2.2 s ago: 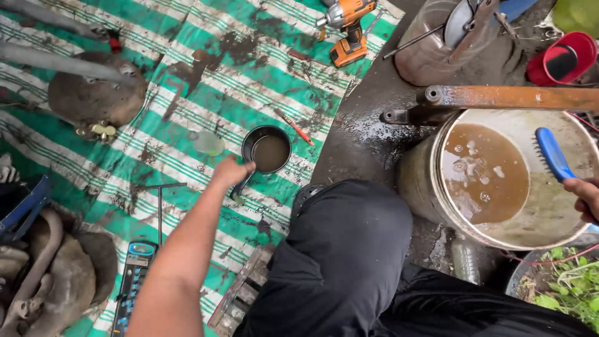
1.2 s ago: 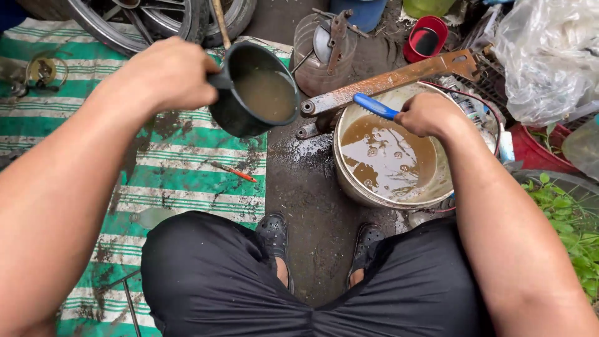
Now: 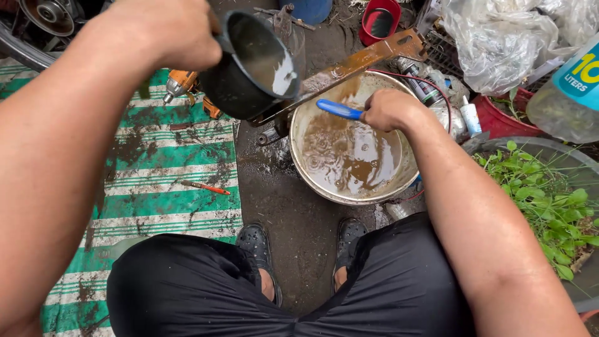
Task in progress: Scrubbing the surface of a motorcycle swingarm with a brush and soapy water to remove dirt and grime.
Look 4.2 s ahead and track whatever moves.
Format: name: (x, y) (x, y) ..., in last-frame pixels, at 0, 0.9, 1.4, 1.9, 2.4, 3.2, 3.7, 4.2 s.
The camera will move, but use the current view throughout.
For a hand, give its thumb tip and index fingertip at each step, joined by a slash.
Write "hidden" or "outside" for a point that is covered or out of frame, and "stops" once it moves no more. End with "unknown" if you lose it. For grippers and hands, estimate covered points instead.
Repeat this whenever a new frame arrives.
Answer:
black plastic water dipper: (249, 66) (323, 35) (346, 31) (367, 27) (397, 14) outside outside outside
blue scrub brush: (339, 110) (341, 116) (335, 119) (337, 120) (345, 107) (346, 117) (352, 123) (345, 123)
left hand: (204, 49)/(199, 48) (297, 16)/(289, 14) unknown
right hand: (363, 117)/(372, 128) (370, 123)/(372, 127) (363, 124)/(365, 127) (363, 125)/(366, 130) (374, 119)/(373, 129) (373, 126)/(376, 137) (374, 129)/(376, 137) (374, 131)/(374, 139)

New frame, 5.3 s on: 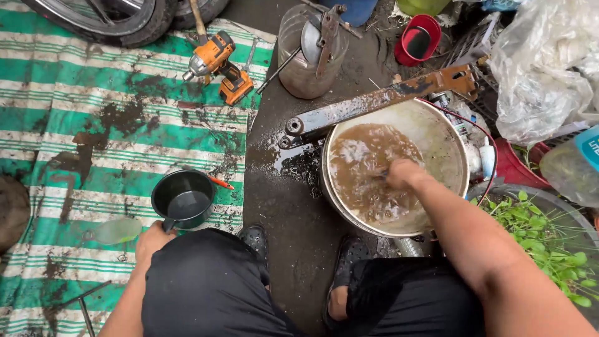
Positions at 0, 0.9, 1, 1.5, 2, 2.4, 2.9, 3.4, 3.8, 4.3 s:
black plastic water dipper: (183, 198) (182, 191) (182, 191) (182, 191) (182, 191) (182, 191) (182, 191) (187, 208) (213, 150) (380, 148)
blue scrub brush: hidden (376, 88) (341, 102) (382, 90) (422, 86) (421, 87) (431, 103) (449, 135) (470, 138) (484, 136)
left hand: (178, 230)/(167, 228) (310, 137)/(289, 121) (302, 128)/(289, 115) (305, 134)/(293, 118) (305, 129)/(296, 120) (302, 135)/(292, 116) (248, 154)/(238, 132) (197, 245)/(194, 247) (165, 195)/(162, 212) (373, 180)/(374, 170)
right hand: (388, 186)/(399, 177) (397, 116)/(398, 109) (352, 130)/(353, 122) (392, 119)/(394, 114) (427, 113)/(432, 117) (426, 114)/(431, 108) (441, 127)/(441, 127) (464, 158)/(475, 153) (493, 170)/(488, 181) (509, 171)/(503, 171)

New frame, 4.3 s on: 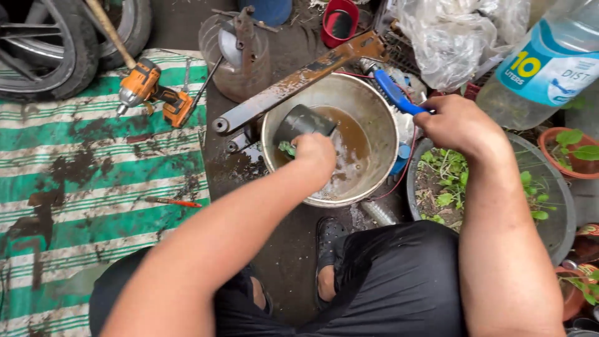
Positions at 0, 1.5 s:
black plastic water dipper: (303, 129) (313, 8)
blue scrub brush: (394, 92) (375, 66)
left hand: (319, 162)/(320, 152) (273, 34)/(256, 32)
right hand: (421, 117)/(422, 119) (379, 90)/(383, 87)

